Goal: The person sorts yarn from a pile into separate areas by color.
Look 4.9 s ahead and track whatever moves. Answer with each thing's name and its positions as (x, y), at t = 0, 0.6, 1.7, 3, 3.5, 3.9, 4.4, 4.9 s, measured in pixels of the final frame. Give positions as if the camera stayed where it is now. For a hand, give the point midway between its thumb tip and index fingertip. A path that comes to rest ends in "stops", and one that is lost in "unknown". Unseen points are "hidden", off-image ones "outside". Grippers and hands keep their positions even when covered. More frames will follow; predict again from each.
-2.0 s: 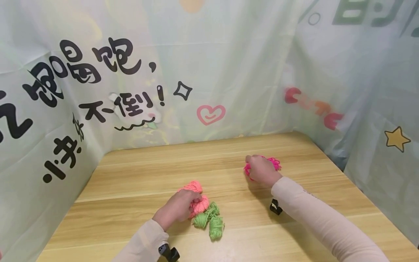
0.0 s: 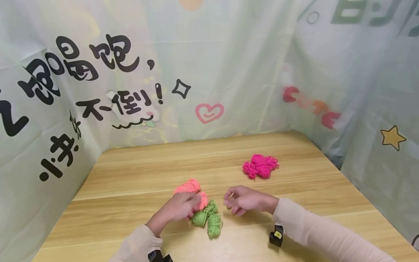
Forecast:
green yarn skein: (214, 226) (214, 226) (216, 227) (215, 225) (218, 220) (220, 214) (221, 208) (223, 200)
left hand: (205, 204) (208, 213) (208, 223) (205, 215) (204, 210) stops
right hand: (228, 204) (219, 216) (215, 219) (215, 226) (219, 225) (221, 220) (221, 213) (223, 205)

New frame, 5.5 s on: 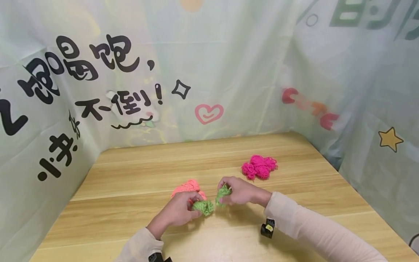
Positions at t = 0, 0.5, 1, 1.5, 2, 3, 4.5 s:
green yarn skein: (223, 194) (223, 190) (222, 188) (222, 187) (222, 185) (223, 182) (224, 177)
green yarn skein: (204, 207) (203, 208) (204, 208) (204, 208) (205, 207) (204, 205) (209, 194)
left hand: (206, 210) (206, 210) (206, 211) (206, 211) (207, 211) (214, 205) (216, 195)
right hand: (223, 199) (222, 194) (222, 192) (221, 189) (221, 187) (223, 183) (224, 178)

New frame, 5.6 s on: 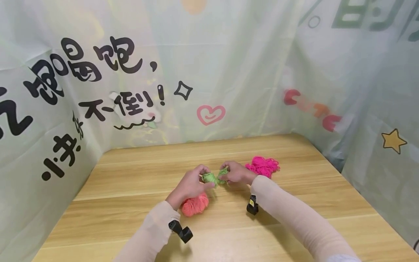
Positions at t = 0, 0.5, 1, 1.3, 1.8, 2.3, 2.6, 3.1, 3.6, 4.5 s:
left hand: (216, 180) (214, 177) (213, 174) (213, 173) (214, 173) (214, 174) (214, 175) (214, 175) (214, 175) (202, 176)

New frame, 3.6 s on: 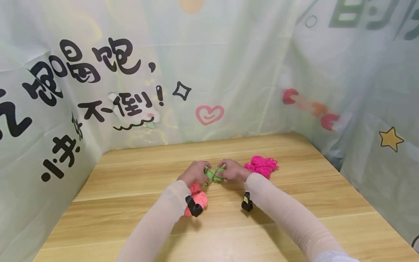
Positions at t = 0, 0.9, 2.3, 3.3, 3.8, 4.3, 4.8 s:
coral yarn skein: (194, 188) (194, 188) (188, 195) (192, 195) (192, 194) (189, 190) (186, 186)
left hand: (213, 175) (201, 175) (190, 193) (192, 193) (191, 191) (187, 186) (183, 182)
right hand: (220, 172) (223, 169) (205, 201) stops

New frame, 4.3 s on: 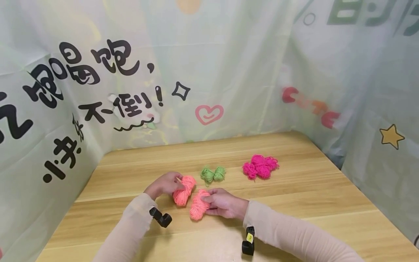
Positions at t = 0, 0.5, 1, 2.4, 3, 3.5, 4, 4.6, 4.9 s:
coral yarn skein: (184, 190) (181, 186) (176, 185) (165, 185) stops
coral yarn skein: (200, 205) (199, 205) (200, 205) (200, 205) (199, 201) (195, 197) (193, 194) (190, 190) (187, 187)
left hand: (187, 186) (183, 182) (178, 180) (167, 181) stops
right hand: (204, 198) (204, 199) (205, 199) (205, 199) (204, 195) (200, 190) (198, 187) (195, 184) (193, 182)

